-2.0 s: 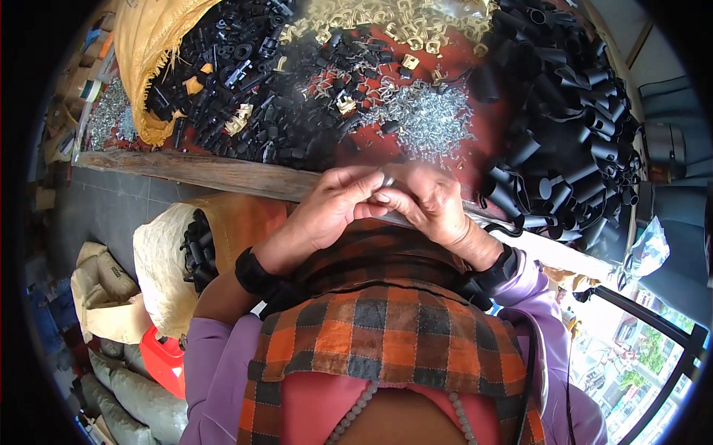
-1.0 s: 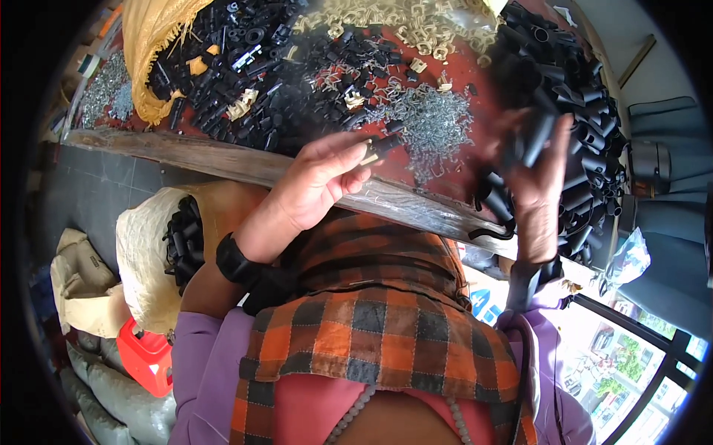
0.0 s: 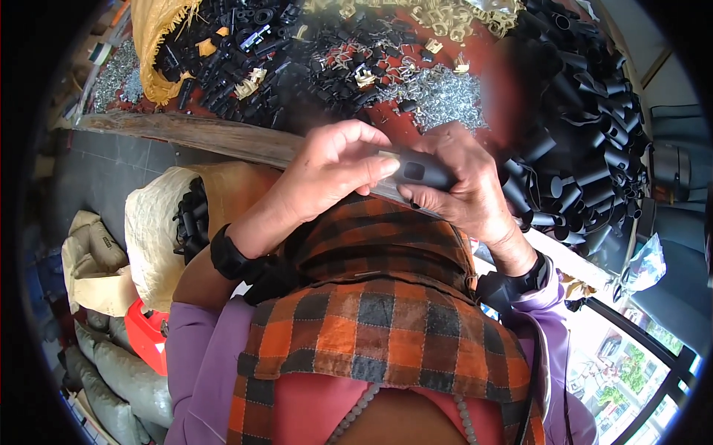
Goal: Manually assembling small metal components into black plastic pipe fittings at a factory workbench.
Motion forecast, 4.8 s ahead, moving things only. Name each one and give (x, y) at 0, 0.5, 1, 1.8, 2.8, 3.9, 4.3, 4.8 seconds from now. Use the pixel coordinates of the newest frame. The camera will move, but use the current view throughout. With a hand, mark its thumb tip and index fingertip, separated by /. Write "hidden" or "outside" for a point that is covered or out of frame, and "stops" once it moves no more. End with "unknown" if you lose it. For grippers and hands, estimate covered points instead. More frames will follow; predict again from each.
black plastic tube sleeve: (423, 171) (410, 160) (413, 151) (418, 158) (412, 154) (427, 161) (368, 122) (213, 147)
black plastic core with beige clip: (389, 159) (381, 146) (379, 130) (379, 127) (376, 123) hidden hidden hidden
left hand: (390, 161)/(392, 148) (387, 156)/(388, 129) (392, 154)/(375, 89) (383, 149)/(371, 85) (381, 138)/(382, 96) (386, 134)/(382, 87) (347, 112)/(350, 79) (209, 133)/(210, 110)
right hand: (405, 193)/(417, 152) (389, 183)/(405, 150) (388, 172)/(406, 128) (424, 193)/(389, 99) (439, 138)/(380, 85) (442, 149)/(398, 106) (356, 139)/(353, 86) (358, 123)/(356, 92)

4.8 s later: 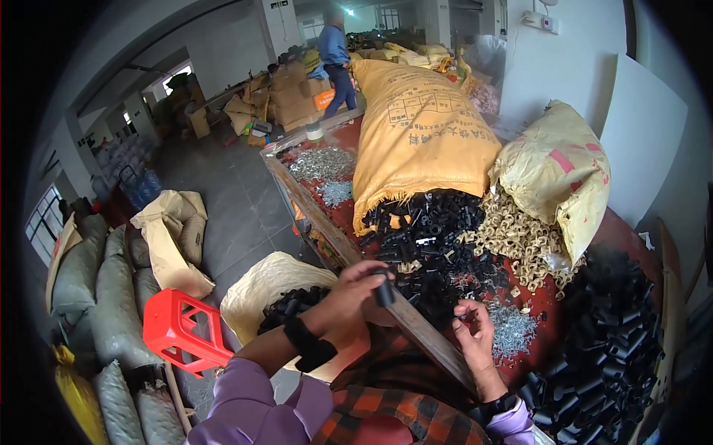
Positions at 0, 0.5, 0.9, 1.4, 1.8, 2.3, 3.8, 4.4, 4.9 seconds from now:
black plastic tube sleeve: (382, 288) (284, 290) (277, 302) (280, 302) hidden hidden hidden hidden hidden
black plastic valve core: hidden hidden hidden hidden hidden hidden hidden (385, 254) (405, 276)
left hand: (379, 278)/(386, 266) (272, 274)/(281, 272) (270, 280)/(277, 291) (268, 283)/(279, 289) (268, 292)/(272, 297) (314, 285)/(310, 281) (389, 266)/(390, 253) (381, 260)/(389, 250) (402, 277)/(410, 272)
right hand: (454, 322)/(461, 305) (461, 330)/(461, 322) (471, 326)/(470, 320) (471, 328)/(471, 320) (475, 330)/(474, 321) (471, 336)/(470, 328) unknown

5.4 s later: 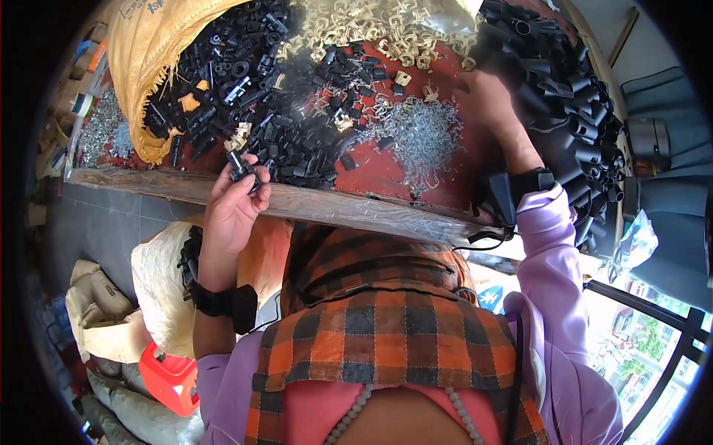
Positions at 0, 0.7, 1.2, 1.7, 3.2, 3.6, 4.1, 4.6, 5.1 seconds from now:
black plastic valve core: (242, 170) (250, 177) (252, 183) (253, 184) (356, 158) (366, 158) (371, 166) (339, 170) (316, 158)
left hand: (247, 178)/(250, 156) (256, 186)/(259, 166) (260, 192)/(263, 174) (266, 190)/(267, 176) (373, 168)/(369, 162) (347, 162)/(367, 151) (358, 181)/(372, 170) (325, 174)/(341, 166) (305, 169)/(316, 160)
right hand: (459, 91)/(461, 85) (453, 99)/(454, 92) (449, 99)/(449, 94) (448, 101)/(450, 101) (385, 166)/(378, 165) (379, 173)/(379, 167) (376, 190)/(374, 182) (347, 158)/(346, 149) (324, 106)/(326, 98)

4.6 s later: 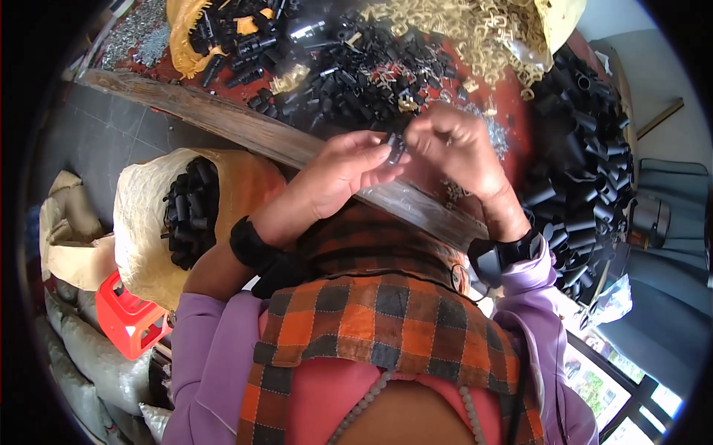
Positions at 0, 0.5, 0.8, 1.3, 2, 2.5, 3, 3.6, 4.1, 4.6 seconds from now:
black plastic valve core: (396, 148) (376, 129) (374, 121) (366, 95) (365, 103) (382, 112) (382, 125) (370, 129) (380, 111) (377, 116)
beige plastic clip: (408, 103) (408, 103) (408, 103) hidden hidden hidden hidden (405, 107) (401, 121) (403, 123)
U-shaped metal clip: hidden hidden (401, 73) (398, 109) (390, 125) (385, 132) hidden hidden hidden hidden
left hand: (382, 147)/(397, 145) (361, 135)/(374, 130) (358, 129)/(371, 125) (346, 105)/(363, 99) (343, 111)/(365, 108) (358, 127)/(376, 120) (368, 140)/(382, 137) (355, 135)/(370, 130) (367, 126)/(382, 112) (360, 126)/(377, 117)
right hand: (411, 140)/(413, 131) (388, 81)/(392, 74) (405, 75)/(404, 73) (411, 97)/(406, 90) (397, 124)/(394, 118) (397, 131)/(402, 124) (396, 147)/(399, 139) (411, 109)/(417, 104) (408, 115)/(402, 118) (417, 119)/(408, 120)

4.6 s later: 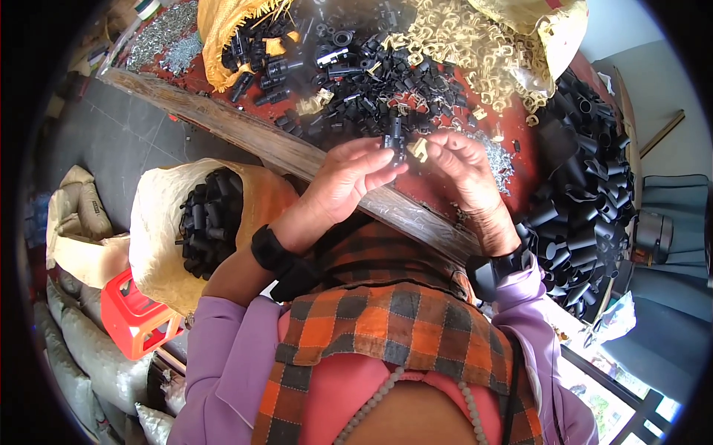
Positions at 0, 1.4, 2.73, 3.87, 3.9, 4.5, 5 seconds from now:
black plastic valve core: (394, 142) (393, 160) (411, 184) (440, 186) (441, 190) (419, 197) (421, 191)
beige plastic clip: (418, 149) (388, 166) (413, 178) (426, 188) (428, 189) (418, 191) (418, 186)
black plastic tube sleeve: hidden hidden hidden (506, 194) (497, 194) (456, 209) (456, 201)
left hand: (379, 151)/(394, 143) (383, 162)/(395, 164) (405, 170)/(416, 177) (425, 187)/(432, 183) (425, 186)/(433, 183) (423, 199)/(429, 193) (423, 188)/(432, 179)
right hand: (430, 146)/(422, 147) (512, 141)/(520, 139) (415, 192)/(422, 166) (523, 217)/(531, 184) (515, 219)/(524, 183) (469, 236)/(483, 204) (467, 231)/(483, 200)

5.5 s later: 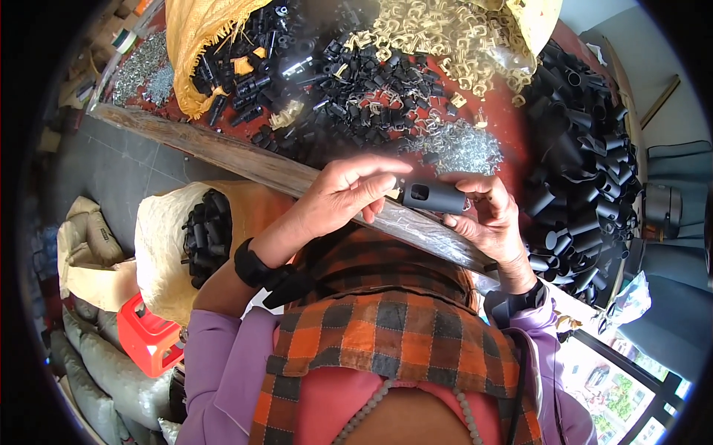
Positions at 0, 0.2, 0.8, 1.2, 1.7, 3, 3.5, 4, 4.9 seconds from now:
black plastic tube sleeve: (433, 196) (433, 197) (425, 201) (428, 198) (425, 197) (421, 216) (423, 194) (370, 183) hidden
left hand: (393, 180)/(408, 172) (395, 183)/(409, 175) (393, 193)/(393, 187) (395, 180)/(400, 177) (394, 174)/(400, 170) (404, 206)/(400, 130) (407, 182)/(414, 145) (367, 176)/(361, 125) (310, 181)/(316, 161)
right hand: (448, 224)/(459, 189) (448, 224)/(459, 191) (440, 226)/(451, 195) (441, 225)/(455, 194) (436, 226)/(458, 199) (400, 262)/(397, 158) (403, 228)/(410, 158) (405, 211)/(419, 146) (445, 214)/(444, 204)

